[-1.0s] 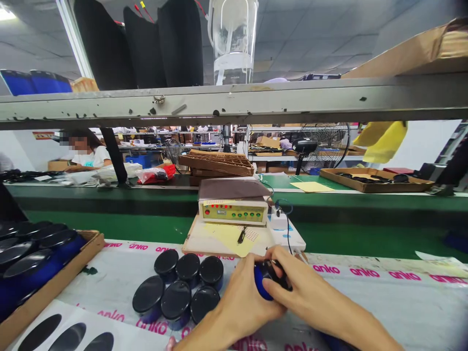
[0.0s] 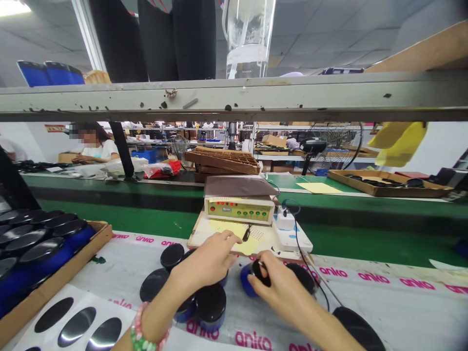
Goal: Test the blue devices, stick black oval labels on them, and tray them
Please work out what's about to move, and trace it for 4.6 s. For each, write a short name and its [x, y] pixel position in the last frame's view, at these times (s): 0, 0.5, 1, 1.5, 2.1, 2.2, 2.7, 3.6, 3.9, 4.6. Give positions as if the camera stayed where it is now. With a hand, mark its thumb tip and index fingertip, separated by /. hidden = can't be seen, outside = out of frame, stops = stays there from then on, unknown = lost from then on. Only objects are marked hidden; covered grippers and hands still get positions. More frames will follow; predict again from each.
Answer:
black test cable: [314, 278] [376, 306] outside [312, 284] [370, 293] [377, 294] stops
blue device with black top: [254, 279] [246, 277] [243, 278] [243, 278] [243, 278] [243, 278] [243, 278] [243, 278] [243, 278] [239, 280]
blue device with black top: [357, 332] [357, 332] [357, 332] [356, 337] [306, 326] stops
white label backing sheet: [95, 327] [95, 327] [183, 349] outside outside outside stops
black oval label: hidden hidden hidden hidden outside outside [250, 338] [248, 259] [249, 261] [244, 272]
black oval label: hidden hidden hidden outside outside [264, 349] stops
left hand: [236, 257]/[247, 245] [251, 294]/[255, 260] unknown
right hand: [252, 272]/[261, 274] [400, 210]/[426, 234] outside outside/[372, 344] unknown

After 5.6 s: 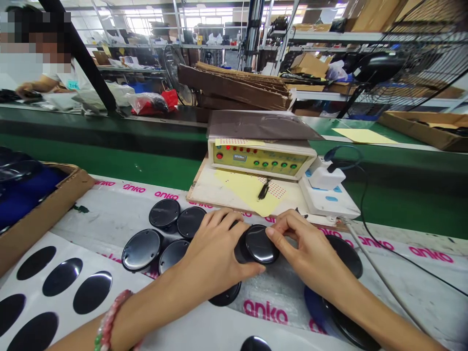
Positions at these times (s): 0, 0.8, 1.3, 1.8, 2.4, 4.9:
black oval label: hidden hidden hidden [270, 324] [218, 285] [218, 280]
left hand: [260, 268]/[253, 232] outside outside [220, 330]/[206, 263] [219, 302]/[210, 262] outside
right hand: [270, 227]/[278, 239] outside outside [273, 298]/[281, 319] [233, 278]/[237, 296] unknown

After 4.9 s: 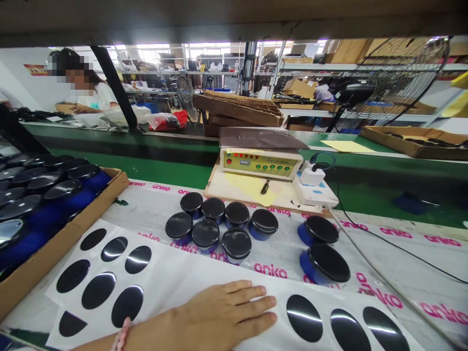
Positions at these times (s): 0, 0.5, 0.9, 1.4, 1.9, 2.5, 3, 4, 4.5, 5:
blue device with black top: [325, 265] [325, 265] [325, 265] [325, 265] [325, 265] [325, 265] [321, 266] [265, 252] stops
black oval label: [304, 317] [304, 317] [304, 317] [304, 317] [304, 317] [304, 317] [304, 317] [304, 317] [302, 325] [317, 265]
left hand: [252, 346]/[276, 316] [231, 238]/[246, 220] [234, 228]/[241, 204] [234, 226]/[237, 208] [234, 225]/[237, 210] [234, 227]/[238, 207] [302, 336]/[309, 324] outside/[311, 335] outside/[283, 273] outside/[285, 307]

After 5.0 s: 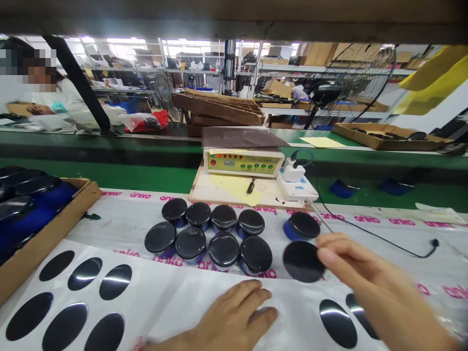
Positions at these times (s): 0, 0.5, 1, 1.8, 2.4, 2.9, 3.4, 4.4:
black oval label: [303, 261] [258, 253] stops
black oval label: [338, 323] hidden hidden hidden [345, 332] hidden hidden [189, 242]
left hand: outside/[276, 309] [266, 310]/[267, 308] [267, 311]/[267, 309] [268, 318]/[269, 310] outside/[295, 328] [276, 350]/[292, 325] [203, 261]/[192, 235] [201, 258]/[185, 231]
right hand: [323, 254]/[325, 258] [268, 241]/[277, 257] [268, 240]/[275, 258] [268, 245]/[275, 258] [349, 329]/[325, 316] unknown

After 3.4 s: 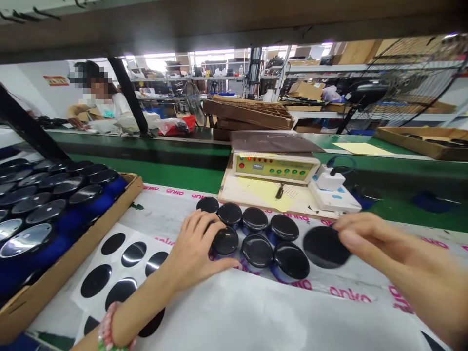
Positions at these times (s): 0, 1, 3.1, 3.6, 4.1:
left hand: [239, 259]/[228, 233] [235, 257]/[219, 229] outside/[275, 326] outside/[273, 325] [227, 244]/[227, 239]

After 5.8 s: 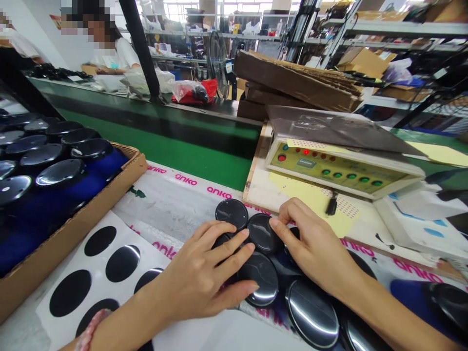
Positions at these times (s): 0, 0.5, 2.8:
blue device with black top: [433, 307] [438, 310] [428, 316]
left hand: [253, 277]/[256, 249] [245, 271]/[261, 253] outside
right hand: [277, 217]/[284, 231] [410, 257]/[399, 242] unknown

